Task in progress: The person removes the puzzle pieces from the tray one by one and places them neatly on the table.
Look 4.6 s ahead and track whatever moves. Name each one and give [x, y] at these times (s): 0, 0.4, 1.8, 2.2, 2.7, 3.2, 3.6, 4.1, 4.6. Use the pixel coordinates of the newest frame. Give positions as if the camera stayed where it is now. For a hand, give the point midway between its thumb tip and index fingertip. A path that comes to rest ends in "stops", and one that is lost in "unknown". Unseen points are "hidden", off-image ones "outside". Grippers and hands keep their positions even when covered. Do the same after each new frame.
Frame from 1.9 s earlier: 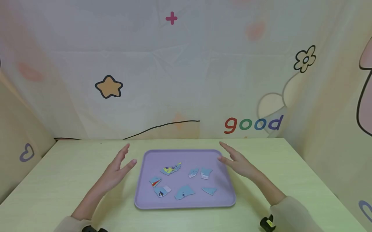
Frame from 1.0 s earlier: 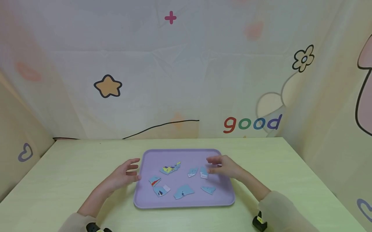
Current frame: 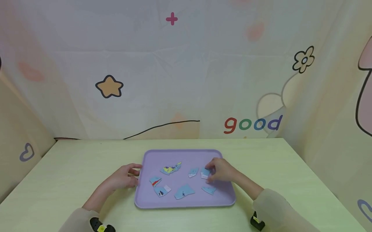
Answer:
blue puzzle piece with white edge: [205, 173] [205, 174] [220, 160] [229, 155] [233, 157] stops
right hand: [207, 171] [207, 170] [221, 158] [229, 154] [233, 155] [233, 156] [234, 156] [232, 156] [223, 164]

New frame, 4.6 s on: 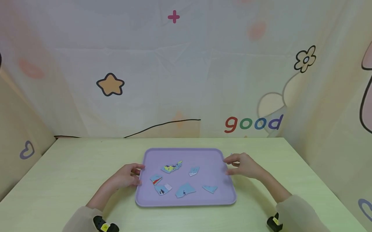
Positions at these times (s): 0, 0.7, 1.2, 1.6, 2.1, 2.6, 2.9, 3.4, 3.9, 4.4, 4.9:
triangular blue puzzle piece: [210, 189] [210, 189] [210, 189] [210, 189] [210, 189] [210, 189] [210, 189] [211, 188] [213, 185] [216, 180] [235, 167]
right hand: [224, 163] [214, 177] [213, 184] [213, 185] [213, 185] [213, 184] [213, 185] [214, 183] [215, 182] [219, 177] [235, 165]

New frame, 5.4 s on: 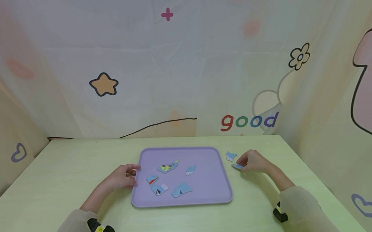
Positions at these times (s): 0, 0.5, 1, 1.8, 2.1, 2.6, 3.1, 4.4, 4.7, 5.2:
large blue puzzle piece with small sailboat: [181, 189] [181, 189] [181, 189] [181, 189] [181, 189] [181, 189] [181, 189] [194, 172] [203, 170] [221, 165]
right hand: [237, 164] [235, 164] [230, 162] [201, 174] [192, 179] [187, 183] [187, 184] [201, 169] [208, 166] [225, 163]

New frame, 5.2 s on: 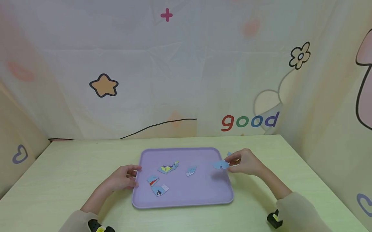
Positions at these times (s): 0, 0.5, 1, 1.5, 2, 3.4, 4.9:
large blue puzzle piece with small sailboat: [222, 165] [236, 170] [241, 175] [241, 179] stops
right hand: [226, 163] [239, 167] [244, 171] [243, 175] [243, 175] [213, 163] [195, 167]

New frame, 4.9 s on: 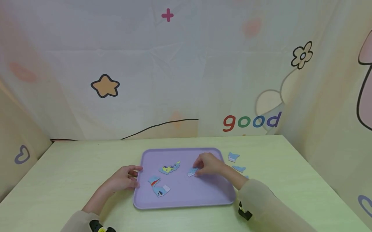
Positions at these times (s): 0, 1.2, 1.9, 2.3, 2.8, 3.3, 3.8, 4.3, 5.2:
small blue and white puzzle piece: [192, 172] [188, 172] [190, 171] [198, 167] [218, 160] [237, 158] [243, 160] [244, 164] hidden
right hand: [197, 167] [193, 169] [195, 169] [202, 164] [221, 158] [239, 156] [243, 158] [245, 160] [225, 160]

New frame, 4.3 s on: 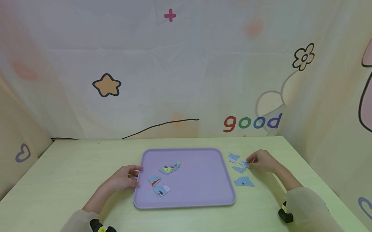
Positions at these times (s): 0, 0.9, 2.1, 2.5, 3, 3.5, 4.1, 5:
blue puzzle piece with sailboat and pink corner: [162, 190] [162, 190] [162, 190] [162, 190] [162, 190] [162, 191] [166, 189] [196, 171]
right hand: [245, 161] [225, 161] [177, 182] [170, 185] [169, 186] [170, 186] [174, 184] [202, 170]

